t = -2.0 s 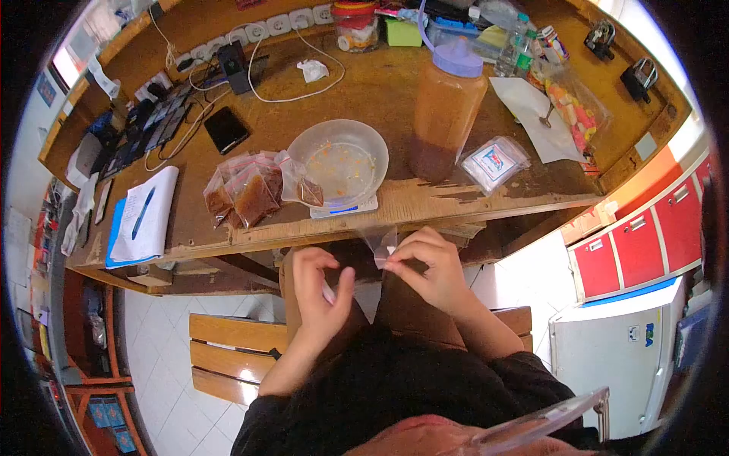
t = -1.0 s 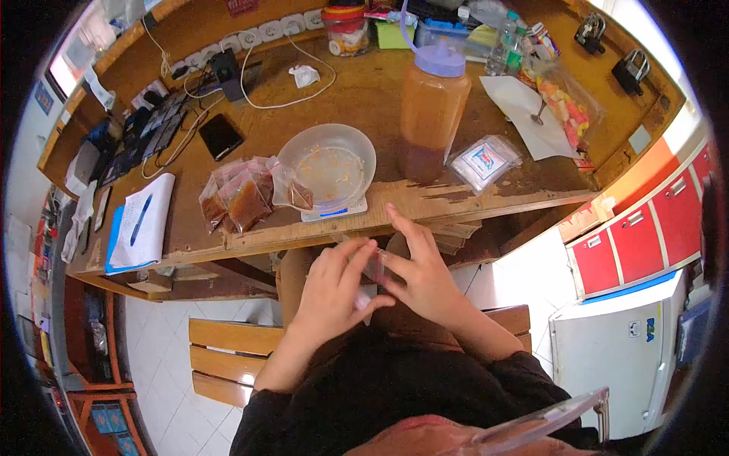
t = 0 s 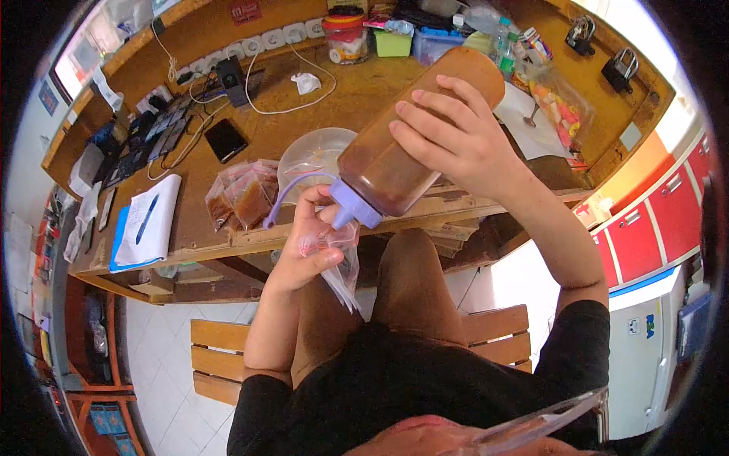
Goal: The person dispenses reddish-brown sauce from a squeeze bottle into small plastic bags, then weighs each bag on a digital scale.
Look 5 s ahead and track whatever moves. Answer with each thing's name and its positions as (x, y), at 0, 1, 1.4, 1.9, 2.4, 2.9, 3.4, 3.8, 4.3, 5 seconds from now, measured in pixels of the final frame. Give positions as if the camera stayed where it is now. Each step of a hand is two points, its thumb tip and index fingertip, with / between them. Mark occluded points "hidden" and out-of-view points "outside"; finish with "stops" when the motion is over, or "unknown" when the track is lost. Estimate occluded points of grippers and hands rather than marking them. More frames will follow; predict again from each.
sauce squeeze bottle with purple cap: (412, 139) (407, 137) (440, 110) stops
bunch of empty clear zip bags: (335, 283) (336, 243) (331, 175) (263, 205) (295, 194) (301, 199) (327, 272) (329, 280) (327, 295) (230, 245)
small zip bag of sauce: (298, 187) (298, 187) (298, 187) (298, 187) (325, 180) (340, 181) (367, 248) (363, 255) (362, 279) (262, 215)
small zip bag of sauce: (341, 249) (352, 198) (356, 138) (368, 157) stops
left hand: (340, 255)/(329, 182) (350, 218)/(338, 140) (370, 139)/(355, 99) (307, 179)/(313, 140) (325, 161)/(321, 138) (323, 178)/(306, 148) (354, 259)/(352, 252) (352, 265)/(351, 258) (350, 275)/(350, 275) (235, 214)/(231, 218)
right hand: (421, 143)/(400, 129) (422, 159)/(422, 95) (422, 123)/(450, 87) (444, 129)/(485, 104) (419, 179)/(440, 156) (361, 213)/(380, 163) (367, 258)/(364, 240) (368, 265)/(361, 255) (371, 270)/(363, 263) (355, 182)/(380, 191)

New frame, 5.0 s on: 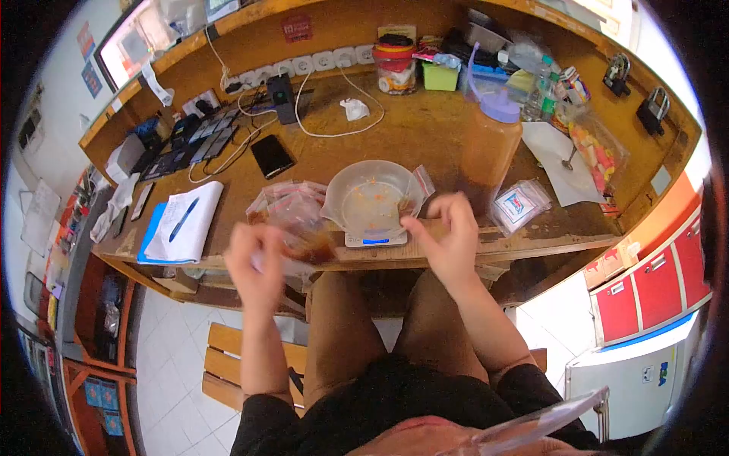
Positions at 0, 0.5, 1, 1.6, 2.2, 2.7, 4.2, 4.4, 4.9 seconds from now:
bunch of empty clear zip bags: (271, 262) (355, 275) (364, 316) (377, 335) (271, 231) (373, 335) (383, 326) (380, 322) (397, 326)
small zip bag of sauce: (305, 237) (285, 204) stops
small zip bag of sauce: (415, 196) (391, 251) (401, 302) (403, 316) (279, 195) (258, 211) stops
small zip bag of sauce: hidden hidden hidden hidden hidden (391, 320) (396, 293) (389, 289) (398, 293)
left hand: (280, 233)/(275, 236) (382, 265)/(373, 240) (393, 302)/(392, 300) (392, 319)/(392, 313) (261, 197)/(255, 193) (393, 341)/(400, 280) (392, 310)/(388, 306) (385, 306)/(378, 307) (404, 314)/(406, 281)
right hand: (402, 217)/(424, 228) (405, 251)/(403, 241) (414, 297)/(405, 292) (402, 313)/(406, 310) (396, 316)/(421, 320) (394, 324)/(395, 313) (402, 316)/(404, 310) (409, 303)/(417, 301) (415, 300)/(411, 285)

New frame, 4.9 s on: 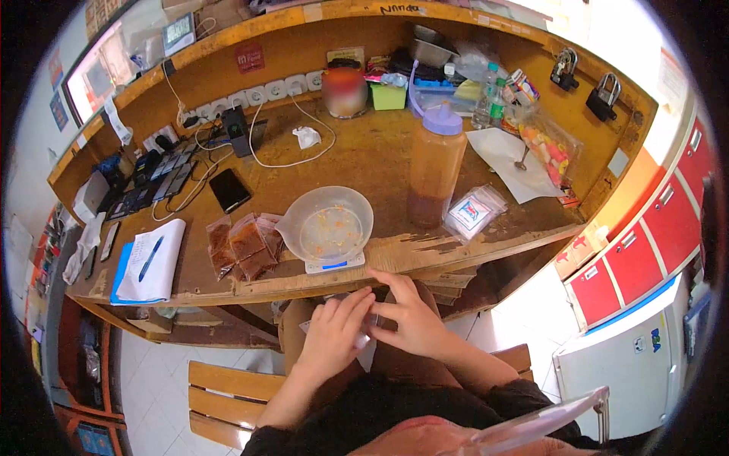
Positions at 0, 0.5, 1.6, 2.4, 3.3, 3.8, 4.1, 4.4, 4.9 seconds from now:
sauce squeeze bottle with purple cap: (435, 168) (407, 179) (394, 198) (429, 172) (429, 172) (429, 172) (429, 172) (408, 175) (423, 185)
bunch of empty clear zip bags: (364, 344) (329, 321) (323, 294) (364, 338) (357, 344) (370, 344) (348, 317) (345, 315) (331, 320)
small zip bag of sauce: (362, 312) (334, 281) (333, 254) (358, 230) stops
small zip bag of sauce: hidden hidden hidden (373, 319) (356, 318) (360, 303) (361, 298) (343, 280) (348, 300)
left hand: (370, 332)/(367, 300) (337, 302)/(329, 238) (329, 248)/(325, 196) (384, 330)/(378, 276) (364, 326)/(359, 325) (379, 332)/(380, 310) (373, 307)/(364, 277) (363, 298)/(347, 240) (347, 300)/(345, 221)
right hand: (379, 317)/(372, 304) (395, 208)/(428, 153) (408, 222)/(404, 165) (374, 326)/(368, 308) (370, 327)/(373, 322) (381, 321)/(375, 302) (409, 230)/(431, 207) (395, 202)/(430, 149) (424, 193)/(408, 185)

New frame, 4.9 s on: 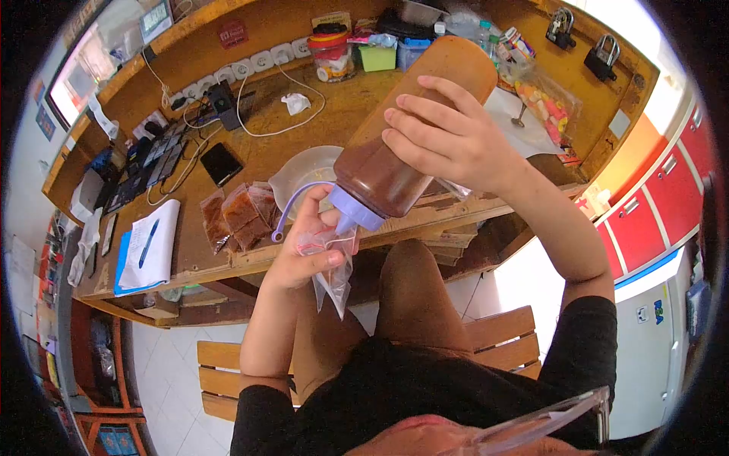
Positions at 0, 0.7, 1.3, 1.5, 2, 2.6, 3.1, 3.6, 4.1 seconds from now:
sauce squeeze bottle with purple cap: (410, 135) (385, 129) (418, 120) stops
bunch of empty clear zip bags: (322, 283) (324, 237) (273, 237) (306, 259) (326, 279) (326, 300) (329, 325) (214, 232) (295, 235)
small zip bag of sauce: (349, 189) (349, 189) (349, 189) (354, 183) (366, 256) (359, 283) (360, 309) (231, 202) (230, 203)
small zip bag of sauce: (338, 260) (321, 205) (289, 208) stops
left hand: (337, 260)/(332, 179) (337, 206)/(315, 144) (298, 223)/(272, 205) (322, 237)/(304, 208) (354, 267)/(350, 264) (344, 281)/(345, 283) (344, 308)/(340, 303) (207, 201)/(193, 201) (307, 210)/(279, 195)
right hand: (412, 144)/(394, 135) (389, 170)/(401, 95) (363, 176)/(375, 134) (347, 178)/(345, 147) (366, 266)/(363, 233) (368, 277)/(363, 277) (351, 302)/(365, 302) (358, 274)/(373, 280) (405, 135)/(454, 103)

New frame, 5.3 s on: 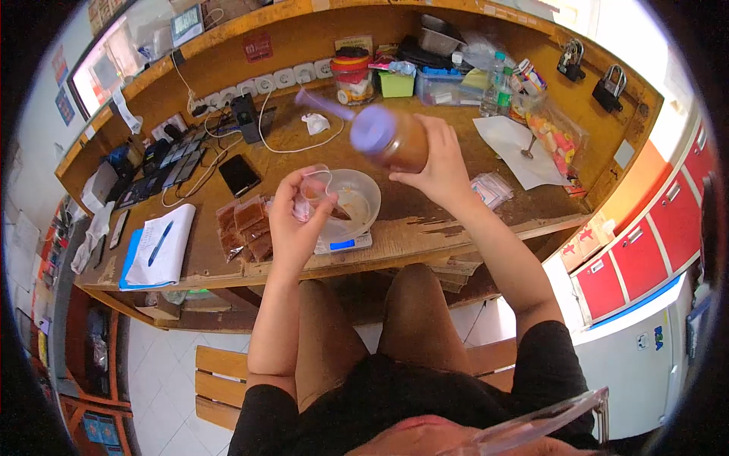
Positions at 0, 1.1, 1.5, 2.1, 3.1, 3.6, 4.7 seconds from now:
sauce squeeze bottle with purple cap: (398, 140) (422, 152) (422, 152) (422, 152) (422, 152) (422, 152) (414, 145)
bunch of empty clear zip bags: (303, 212) (338, 301) (332, 307) (332, 333) (336, 308) (354, 327) (346, 307)
small zip bag of sauce: (323, 197) (370, 279) (370, 295) (365, 323) (239, 212) stops
small zip bag of sauce: hidden hidden hidden hidden (360, 300) (362, 292) (339, 269)
left hand: (333, 197)/(315, 169) (362, 288)/(363, 282) (354, 290)/(355, 288) (347, 316)/(345, 309) (347, 299)/(346, 279) (362, 308)/(358, 308) (357, 287)/(344, 253)
right hand: (401, 176)/(412, 117) (374, 290)/(369, 278) (377, 285)/(370, 282) (360, 310)/(394, 312) (375, 303)/(376, 297) (370, 318)/(375, 311) (399, 182)/(425, 141)

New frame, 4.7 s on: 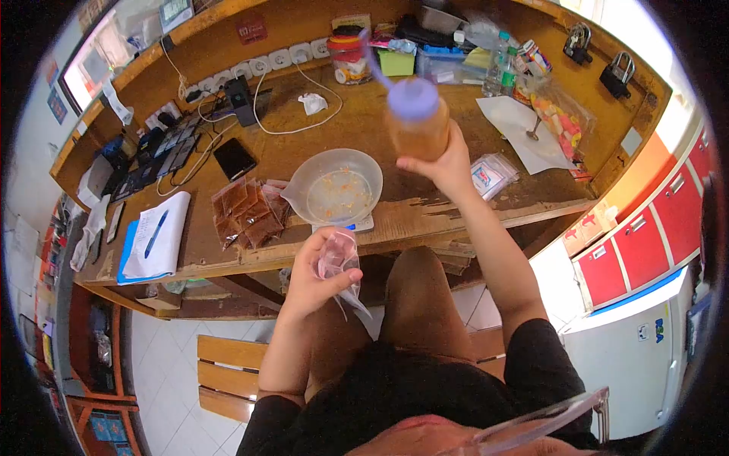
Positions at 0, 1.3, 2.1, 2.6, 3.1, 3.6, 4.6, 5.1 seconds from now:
sauce squeeze bottle with purple cap: (418, 123) (411, 130) (436, 133) (436, 133) (436, 133) (439, 132) (436, 146) (436, 132)
bunch of empty clear zip bags: (347, 295) (318, 216) (352, 316) (362, 315) (364, 308) (362, 281) (341, 289) (346, 204)
small zip bag of sauce: (339, 254) (326, 186) (309, 209) (309, 209) (309, 209) (309, 209) (309, 209) hidden
small zip bag of sauce: hidden hidden (367, 301) (369, 270) (359, 278) (359, 249) (359, 253) (356, 165)
left hand: (359, 274)/(345, 237) (343, 192)/(320, 159) (362, 309)/(370, 273) (378, 298)/(374, 293) (372, 297)/(364, 294) (383, 270)/(361, 217) (344, 245)/(358, 192) (366, 164)/(345, 130)
right hand: (402, 162)/(429, 119) (407, 173)/(431, 115) (371, 302)/(370, 290) (380, 303)/(388, 294) (381, 289)/(381, 278) (420, 141)/(465, 116) (444, 152)/(429, 137) (419, 156)/(446, 106)

